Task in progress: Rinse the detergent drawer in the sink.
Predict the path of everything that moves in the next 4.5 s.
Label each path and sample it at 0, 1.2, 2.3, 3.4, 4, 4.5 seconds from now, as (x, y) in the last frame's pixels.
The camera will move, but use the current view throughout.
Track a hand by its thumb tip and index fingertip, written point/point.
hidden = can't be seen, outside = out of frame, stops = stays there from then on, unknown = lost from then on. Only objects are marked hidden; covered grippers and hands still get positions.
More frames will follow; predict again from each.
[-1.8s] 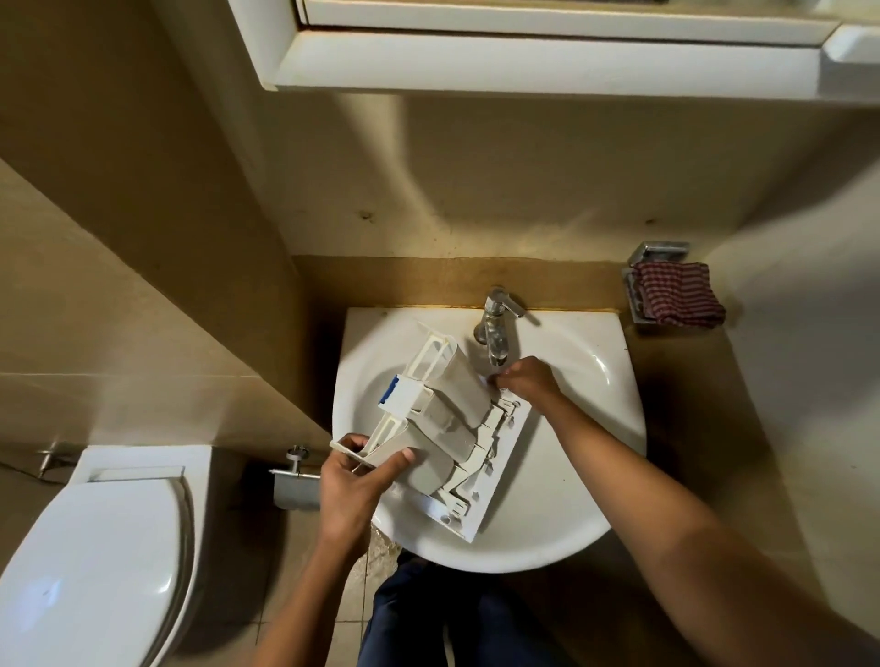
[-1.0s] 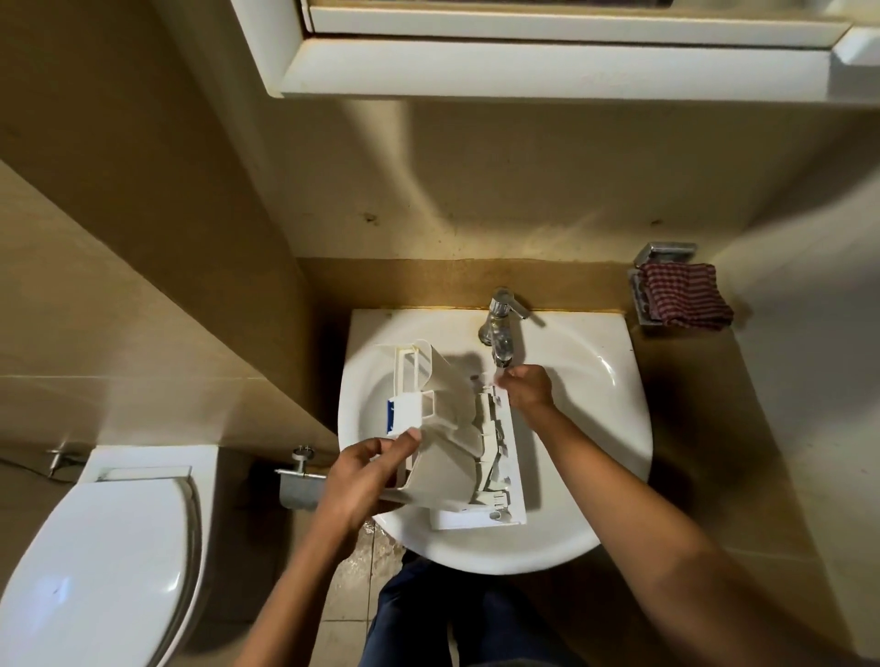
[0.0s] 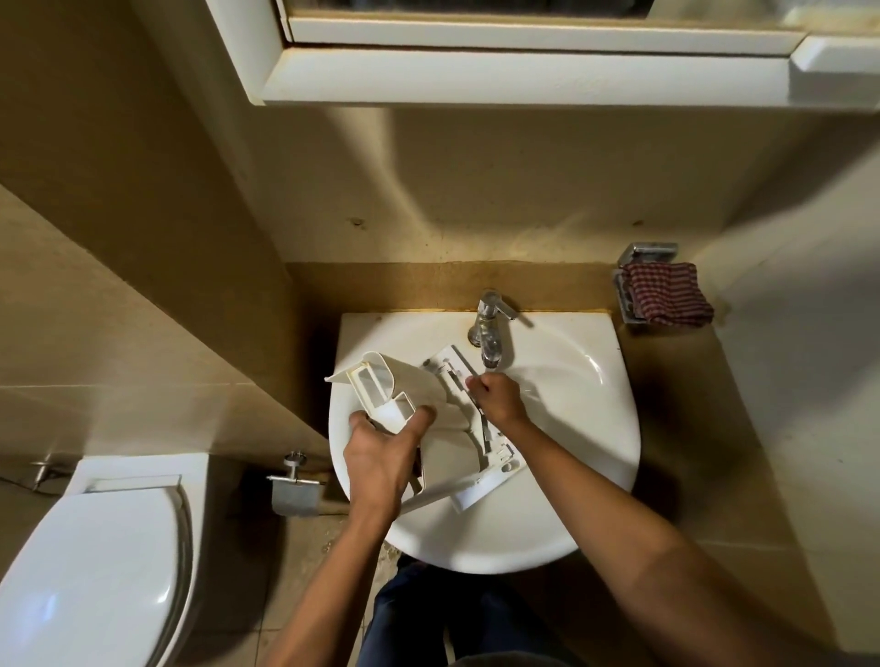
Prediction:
white plastic detergent drawer: (437, 429) (431, 420) (443, 425) (440, 418) (473, 447) (484, 461)
left hand: (424, 406)/(389, 418) (433, 403)/(395, 438) (412, 493)/(406, 379) (430, 469)/(421, 413) (428, 450)/(451, 432) (415, 452)/(451, 430)
right hand: (471, 381)/(484, 401) (492, 396)/(493, 386) (480, 376)/(480, 381) (487, 386)/(481, 380) (510, 388)/(507, 410) (546, 441)/(534, 439)

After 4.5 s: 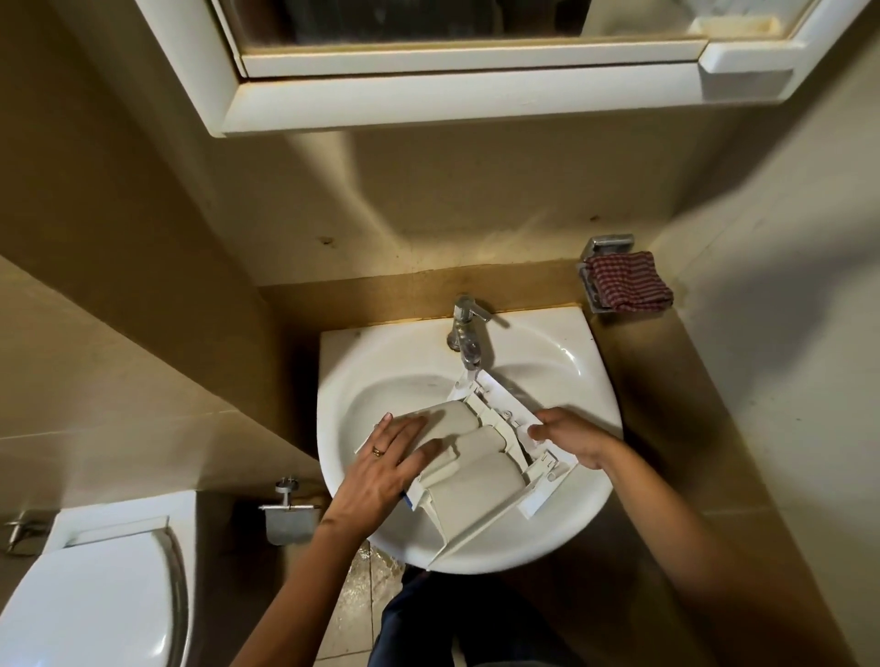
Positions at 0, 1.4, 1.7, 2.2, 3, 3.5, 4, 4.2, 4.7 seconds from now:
white plastic detergent drawer: (474, 461) (496, 428) (485, 426) (478, 437) (457, 460) (447, 474) (437, 507) (434, 509) (443, 499)
left hand: (406, 461)/(439, 434) (480, 395)/(473, 379) (498, 453)/(495, 413) (426, 447)/(402, 438) (482, 535)/(479, 497) (418, 490)/(428, 468) (412, 511)/(407, 452) (433, 519)/(429, 485) (428, 556)/(424, 522)
right hand: (532, 435)/(521, 435) (564, 430)/(555, 435) (555, 425)/(553, 434) (551, 441)/(544, 448) (489, 476)/(482, 475) (495, 477)/(492, 456) (440, 493)/(444, 494) (439, 488)/(435, 492) (465, 374)/(461, 367)

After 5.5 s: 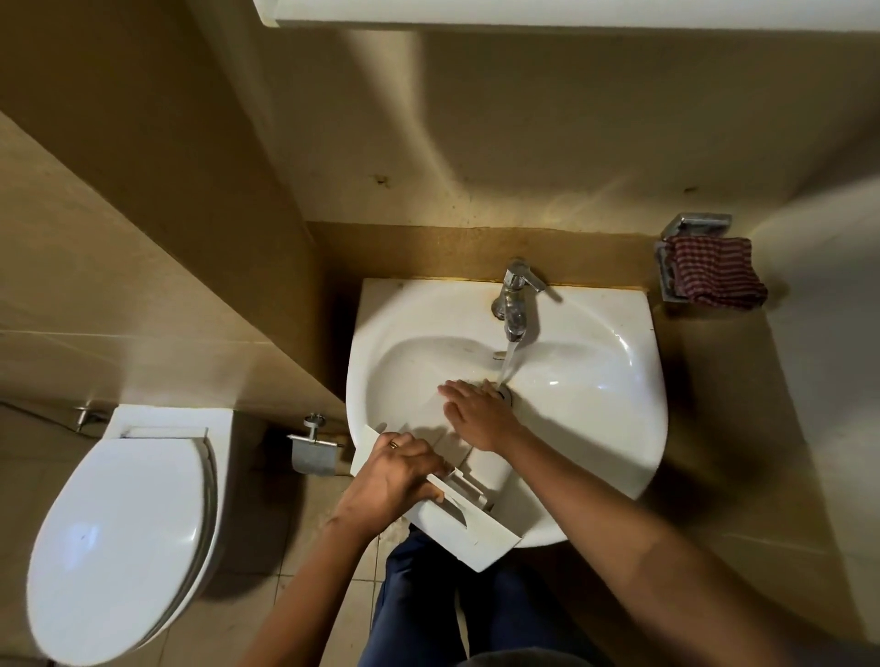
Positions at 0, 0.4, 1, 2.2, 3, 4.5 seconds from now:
left hand: (451, 495)/(447, 476) (449, 498)/(450, 479) (447, 502)/(451, 477) (452, 498)/(448, 475) (447, 503)/(445, 474) (439, 522)/(448, 472)
right hand: (448, 404)/(440, 385) (431, 407)/(415, 401) (502, 358)/(502, 355) (465, 453)/(450, 417) (501, 345)/(502, 338) (481, 398)/(483, 400)

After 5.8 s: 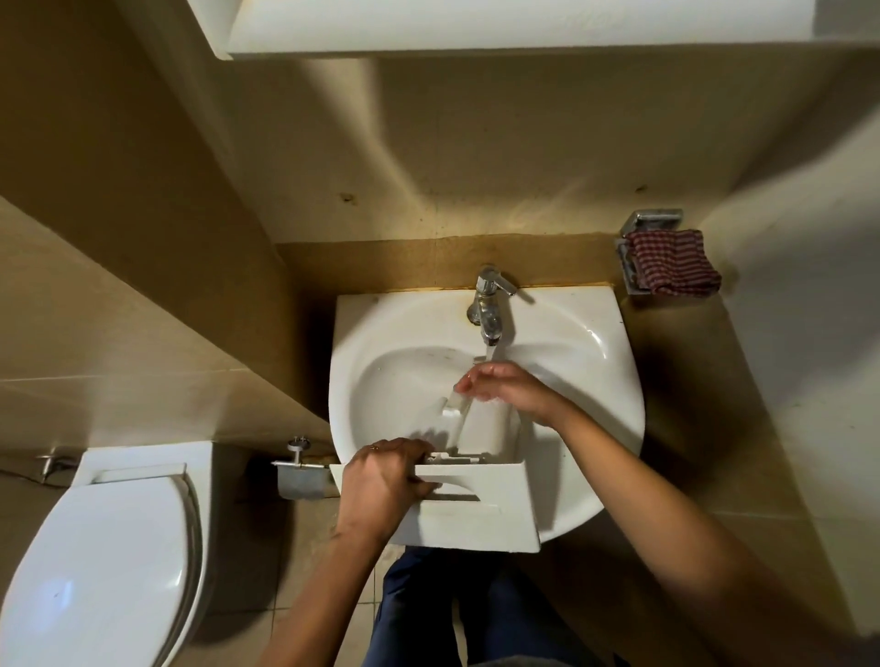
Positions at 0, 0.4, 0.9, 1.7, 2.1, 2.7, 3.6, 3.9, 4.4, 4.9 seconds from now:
white plastic detergent drawer: (447, 468) (461, 470) (469, 444) (402, 425) (404, 428) (412, 430) (409, 428) (412, 424) (430, 418) (444, 409)
left hand: (442, 475)/(438, 443) (453, 452)/(444, 419) (446, 424)/(420, 418) (361, 429)/(360, 441) (380, 433)/(378, 446) (379, 437)/(377, 453) (386, 433)/(378, 448) (397, 421)/(383, 442) (401, 403)/(393, 428) (408, 392)/(416, 423)
right hand: (469, 389)/(462, 392) (469, 424)/(450, 423) (514, 366)/(502, 372) (479, 361)/(484, 344) (426, 383)/(417, 389) (490, 347)/(484, 338) (485, 346)/(481, 340) (466, 408)/(464, 408) (486, 346)/(481, 340) (491, 338)/(484, 339)

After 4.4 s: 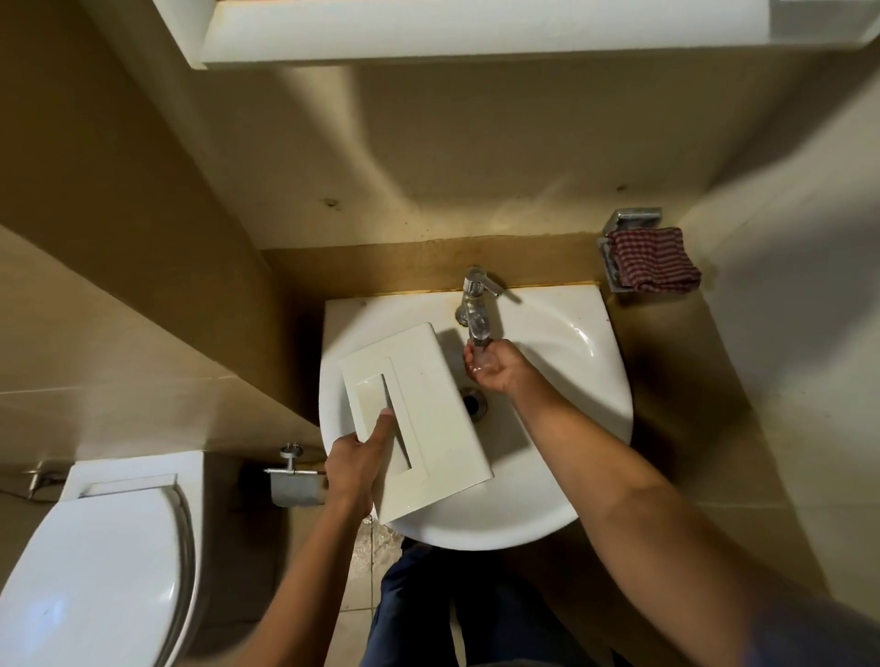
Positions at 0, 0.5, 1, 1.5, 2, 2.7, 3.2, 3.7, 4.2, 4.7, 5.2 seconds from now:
white plastic detergent drawer: (419, 419) (433, 411) (439, 404) (428, 399) (433, 402) (450, 396) (449, 388) (451, 382) (447, 393) (430, 405) (425, 407)
left hand: (390, 406)/(383, 431) (397, 394)/(406, 426) (411, 391)/(416, 425) (378, 378)/(399, 413) (370, 383)/(396, 421) (398, 391)/(423, 413) (388, 385)/(424, 393) (381, 374)/(418, 396) (407, 379)/(431, 403) (389, 397)/(403, 421) (380, 391)/(391, 415)
right hand: (475, 347)/(469, 341) (478, 339)/(470, 340) (417, 351)/(411, 315) (436, 451)/(425, 452) (488, 355)/(483, 350) (500, 345)/(489, 344) (401, 439)/(391, 386) (379, 365)/(377, 335) (411, 454)/(393, 412) (491, 360)/(487, 359) (476, 354)/(473, 348)

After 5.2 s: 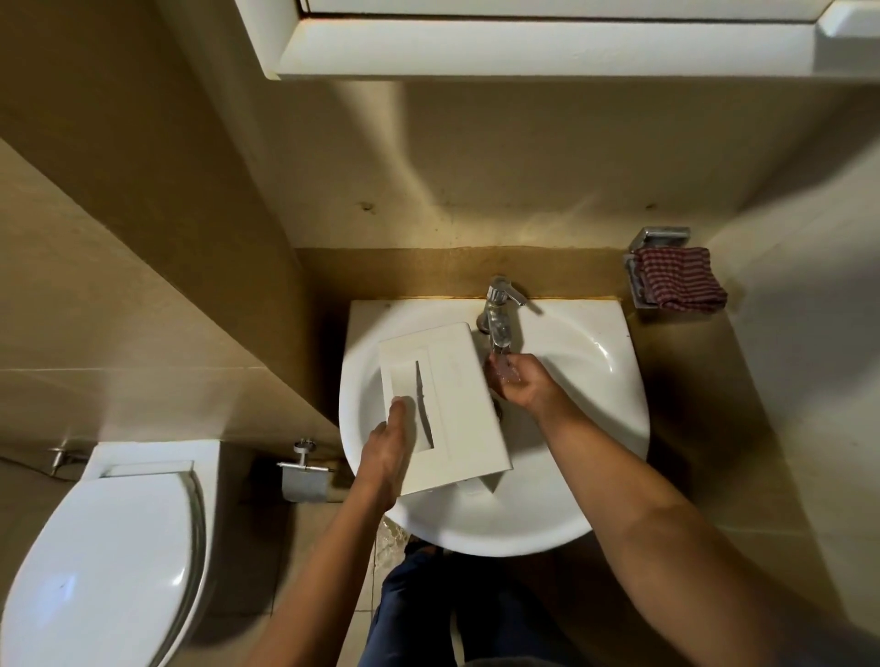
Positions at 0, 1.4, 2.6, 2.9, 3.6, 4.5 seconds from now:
white plastic detergent drawer: (444, 410) (449, 399) (447, 413) (448, 407) (450, 403) (462, 406)
left hand: (403, 391)/(409, 416) (386, 386)/(433, 410) (401, 395)/(414, 420) (395, 388)/(410, 415) (382, 379)/(417, 379) (386, 367)/(420, 398)
right hand: (496, 362)/(492, 356) (401, 467)/(392, 417) (495, 362)/(491, 357) (501, 345)/(492, 342) (392, 380)/(384, 349) (499, 382)/(442, 374)

